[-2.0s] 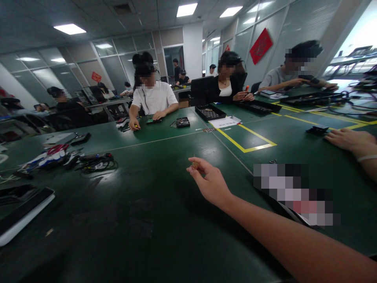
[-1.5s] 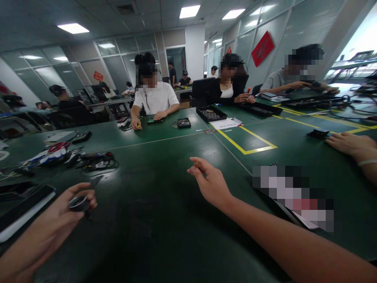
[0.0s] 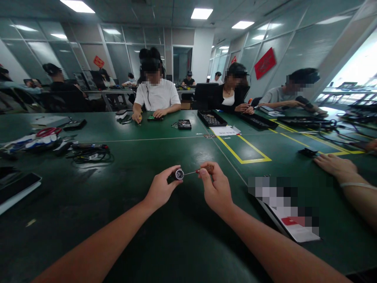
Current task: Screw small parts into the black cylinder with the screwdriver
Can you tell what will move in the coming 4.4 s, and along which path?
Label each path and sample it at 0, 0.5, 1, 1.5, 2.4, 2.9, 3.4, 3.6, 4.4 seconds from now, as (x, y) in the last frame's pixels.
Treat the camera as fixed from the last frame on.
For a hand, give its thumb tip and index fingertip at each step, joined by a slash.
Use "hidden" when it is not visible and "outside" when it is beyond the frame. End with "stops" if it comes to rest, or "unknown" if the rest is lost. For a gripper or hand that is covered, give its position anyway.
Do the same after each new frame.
right hand: (202, 169)/(200, 167) (200, 169)/(198, 167) (201, 170)/(194, 171) (201, 170)/(195, 167) (210, 161)/(206, 165) (199, 169)/(197, 169) stops

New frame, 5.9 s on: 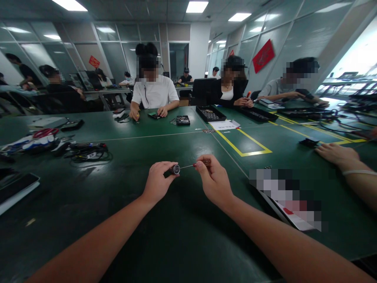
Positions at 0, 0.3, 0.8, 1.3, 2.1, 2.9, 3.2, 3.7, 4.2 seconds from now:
small red-handled screwdriver: (194, 165) (193, 166) (195, 164) (194, 166) (199, 157) (201, 153) stops
black cylinder with silver rim: (174, 170) (175, 171) (174, 171) (174, 173) (173, 168) (195, 174) (191, 174) (193, 175) hidden
left hand: (176, 174)/(179, 164) (178, 175)/(179, 165) (178, 175)/(179, 165) (178, 176)/(180, 165) (177, 171)/(176, 159) (198, 176)/(199, 176) (194, 177)/(193, 178) (197, 178)/(196, 176) (180, 160)/(182, 157)
right hand: (198, 162)/(196, 163) (196, 163)/(195, 163) (199, 162)/(198, 163) (197, 164)/(195, 164) (202, 160)/(199, 155) stops

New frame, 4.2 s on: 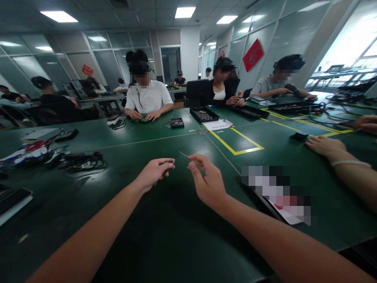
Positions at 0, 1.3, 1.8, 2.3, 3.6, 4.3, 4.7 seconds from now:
small red-handled screwdriver: (188, 157) (187, 159) (186, 159) (184, 160) (181, 172) (183, 175) (182, 171)
black cylinder with silver rim: hidden hidden hidden (69, 201) (167, 175) stops
right hand: (191, 164)/(187, 159) (189, 165)/(185, 161) (188, 165)/(185, 161) (186, 167)/(182, 160) (185, 170)/(182, 168) stops

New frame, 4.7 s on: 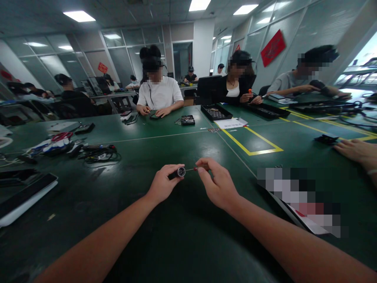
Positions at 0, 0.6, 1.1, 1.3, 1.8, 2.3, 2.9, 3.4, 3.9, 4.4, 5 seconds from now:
small red-handled screwdriver: (195, 168) (197, 171) (200, 164) (203, 164) (200, 164) (192, 170) (183, 181) (183, 180) (197, 168) stops
right hand: (200, 167)/(196, 167) (201, 164)/(194, 166) (207, 157)/(203, 162) (211, 155)/(207, 161) (205, 157)/(202, 162) (195, 171)/(191, 171) (184, 196)/(176, 193) (187, 186)/(180, 183) (203, 160)/(198, 165) (203, 161)/(197, 162) (204, 164)/(201, 161)

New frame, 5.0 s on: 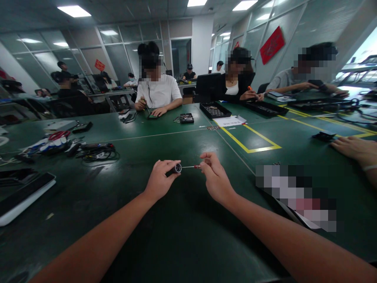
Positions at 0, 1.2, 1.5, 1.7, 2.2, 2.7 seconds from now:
small red-handled screwdriver: (196, 167) (200, 163) (199, 162) (199, 163) (201, 160) (201, 156)
left hand: (178, 172)/(181, 162) (177, 172)/(181, 161) (176, 172)/(182, 162) (176, 171)/(181, 161) (175, 167)/(174, 156) (180, 167)/(179, 165)
right hand: (202, 162)/(199, 158) (209, 153)/(205, 158) (206, 153)/(203, 160) (207, 154)/(203, 160) (209, 154)/(205, 157) (207, 156)/(203, 155)

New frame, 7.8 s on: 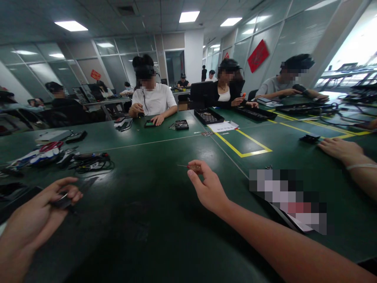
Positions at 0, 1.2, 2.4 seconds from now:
black cylinder with silver rim: (62, 203) (169, 175) (173, 175)
left hand: (67, 197)/(73, 183) (173, 178)/(175, 169) (176, 179)/(178, 168)

